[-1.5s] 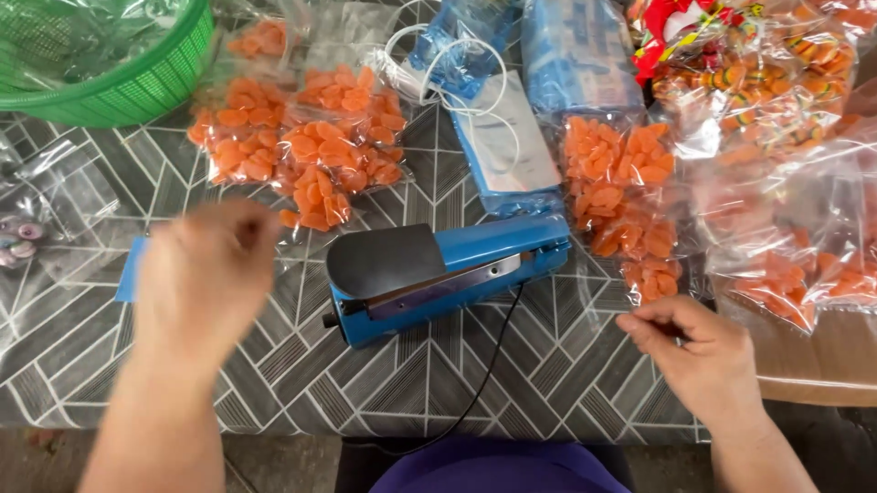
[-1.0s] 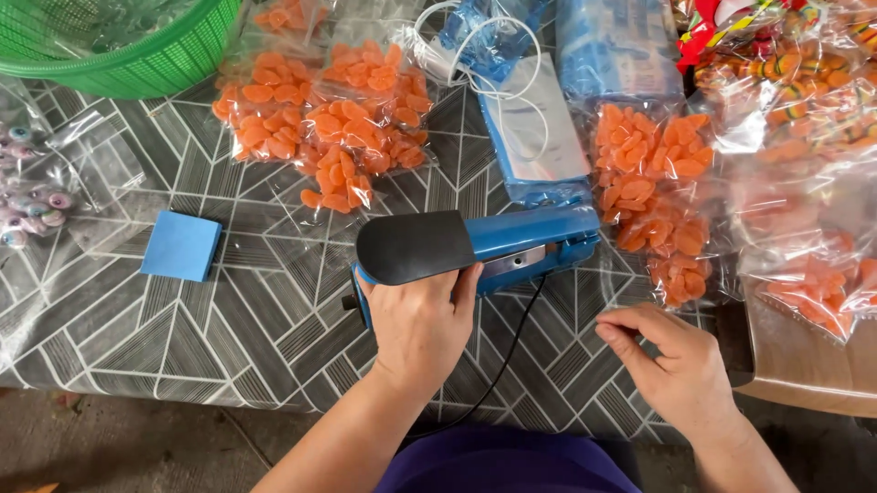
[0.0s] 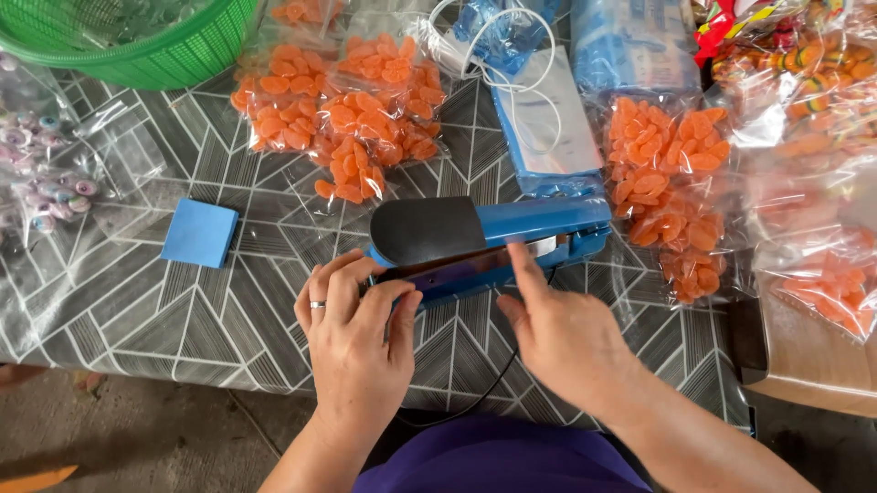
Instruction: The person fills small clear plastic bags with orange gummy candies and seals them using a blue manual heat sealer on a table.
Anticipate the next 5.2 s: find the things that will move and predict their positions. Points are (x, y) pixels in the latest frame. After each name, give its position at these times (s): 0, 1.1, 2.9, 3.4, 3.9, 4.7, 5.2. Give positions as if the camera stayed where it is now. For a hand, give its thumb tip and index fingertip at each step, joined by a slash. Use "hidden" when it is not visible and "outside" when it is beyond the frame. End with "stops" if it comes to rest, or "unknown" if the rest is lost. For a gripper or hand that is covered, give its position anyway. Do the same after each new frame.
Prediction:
small clear bag of orange gummies: (699, 141) (699, 141) (699, 141) (699, 141) (699, 141) (587, 437) (484, 344)
left hand: (414, 291)/(406, 291) (467, 271)/(482, 270) (251, 338)/(243, 313) (564, 438)/(492, 426) (459, 379)/(447, 382) outside/(583, 372) (476, 354)/(501, 351)
right hand: (502, 309)/(513, 243) (570, 344)/(558, 316) (581, 325)/(544, 328) (792, 178)/(813, 168) (842, 145)/(863, 152) (707, 353)/(680, 381) (502, 378)/(508, 345)

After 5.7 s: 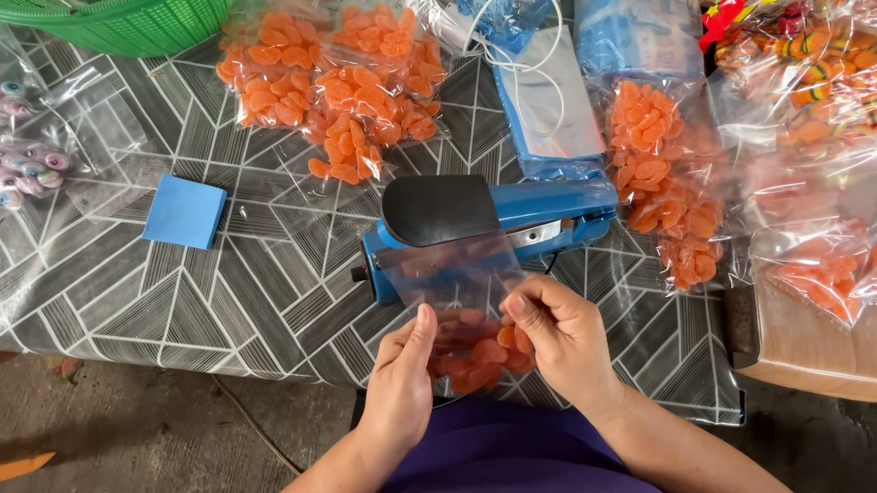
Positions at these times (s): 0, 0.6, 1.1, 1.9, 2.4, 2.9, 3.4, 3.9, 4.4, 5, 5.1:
blue manual heat sealer: (488, 230) (488, 230) (488, 230) (488, 230) (488, 230) (461, 239) (465, 242) stops
small clear bag of orange gummies: (469, 322) (483, 317) (488, 286) (468, 289) (488, 284) stops
left hand: (427, 305)/(487, 318) (473, 319)/(487, 294) (497, 309)/(497, 275) (490, 310)/(486, 295) (496, 311)/(496, 278) stops
right hand: (512, 298)/(505, 317) (513, 257)/(504, 299) (554, 256)/(563, 238) (464, 325)/(420, 253) (647, 113)/(562, 100) (450, 135)/(438, 117) (434, 148)/(440, 131) (433, 148)/(439, 140) (435, 151)/(437, 139) (430, 156)/(443, 140) (425, 156)/(446, 141)

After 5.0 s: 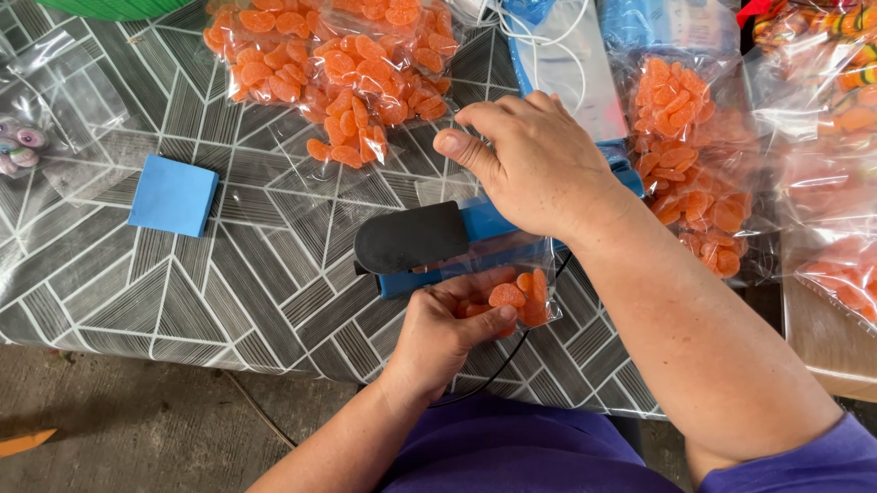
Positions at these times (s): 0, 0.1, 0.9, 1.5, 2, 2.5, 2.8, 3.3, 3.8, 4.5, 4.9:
blue manual heat sealer: (482, 240) (483, 240) (485, 241) (490, 230) (505, 218) stops
small clear bag of orange gummies: (502, 283) (502, 283) (509, 286) (505, 288) (499, 284) (500, 283) (498, 283) (490, 283) (468, 286) (483, 284) (521, 278)
left hand: (513, 311)/(514, 274) (513, 311)/(515, 273) (528, 311)/(518, 274) (520, 311)/(511, 273) (516, 315)/(517, 274) (521, 315)/(511, 275) (523, 318)/(513, 275) (521, 316)/(514, 276) (494, 323)/(489, 317) (510, 323)/(511, 288) (540, 317)/(505, 230)
right hand: (446, 144)/(458, 124) (440, 144)/(461, 125) (446, 133)/(470, 141) (443, 127)/(467, 134) (630, 253)/(609, 291) (562, 278)/(544, 220) (558, 279)/(535, 223) (545, 279)/(524, 226) (498, 304)/(448, 239) (505, 304)/(495, 230) (573, 285)/(550, 262)

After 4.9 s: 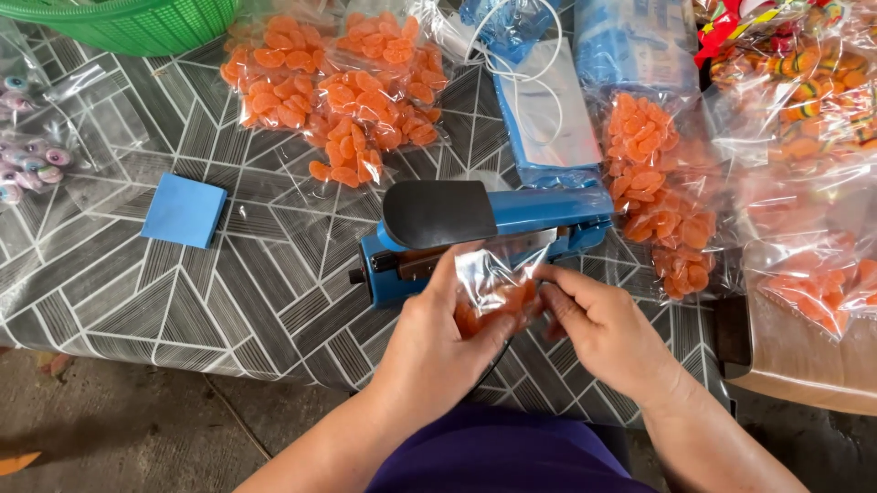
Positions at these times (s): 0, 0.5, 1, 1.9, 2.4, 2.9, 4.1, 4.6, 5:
blue manual heat sealer: (485, 231) (485, 231) (485, 231) (485, 231) (485, 231) (485, 231) (485, 231) (475, 245) (477, 247)
small clear bag of orange gummies: (499, 285) (495, 324) (504, 324) (489, 397) (444, 387) (463, 352) (473, 296) (467, 301) (469, 303)
left hand: (512, 316)/(482, 239) (495, 378)/(465, 273) (452, 329)/(433, 262) (502, 437)/(526, 346) (430, 332)/(435, 343) (488, 389)/(497, 360) (472, 328)/(471, 293) (466, 329)/(465, 292) (466, 328)/(465, 288)
right hand: (548, 293)/(528, 273) (543, 302)/(519, 278) (552, 314)/(526, 292) (506, 338)/(488, 318) (496, 436)/(471, 313) (456, 289)/(446, 290) (613, 316)/(581, 261) (466, 147)/(441, 129) (437, 167)/(432, 141)

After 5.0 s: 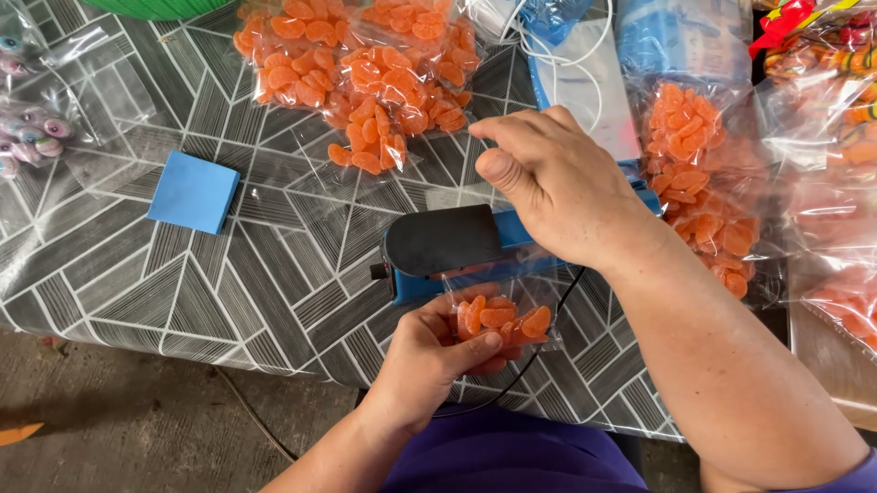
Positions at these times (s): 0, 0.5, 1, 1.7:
right hand: (488, 162)/(472, 129) (477, 161)/(468, 138) (464, 162)/(468, 131) (458, 170)/(462, 124)

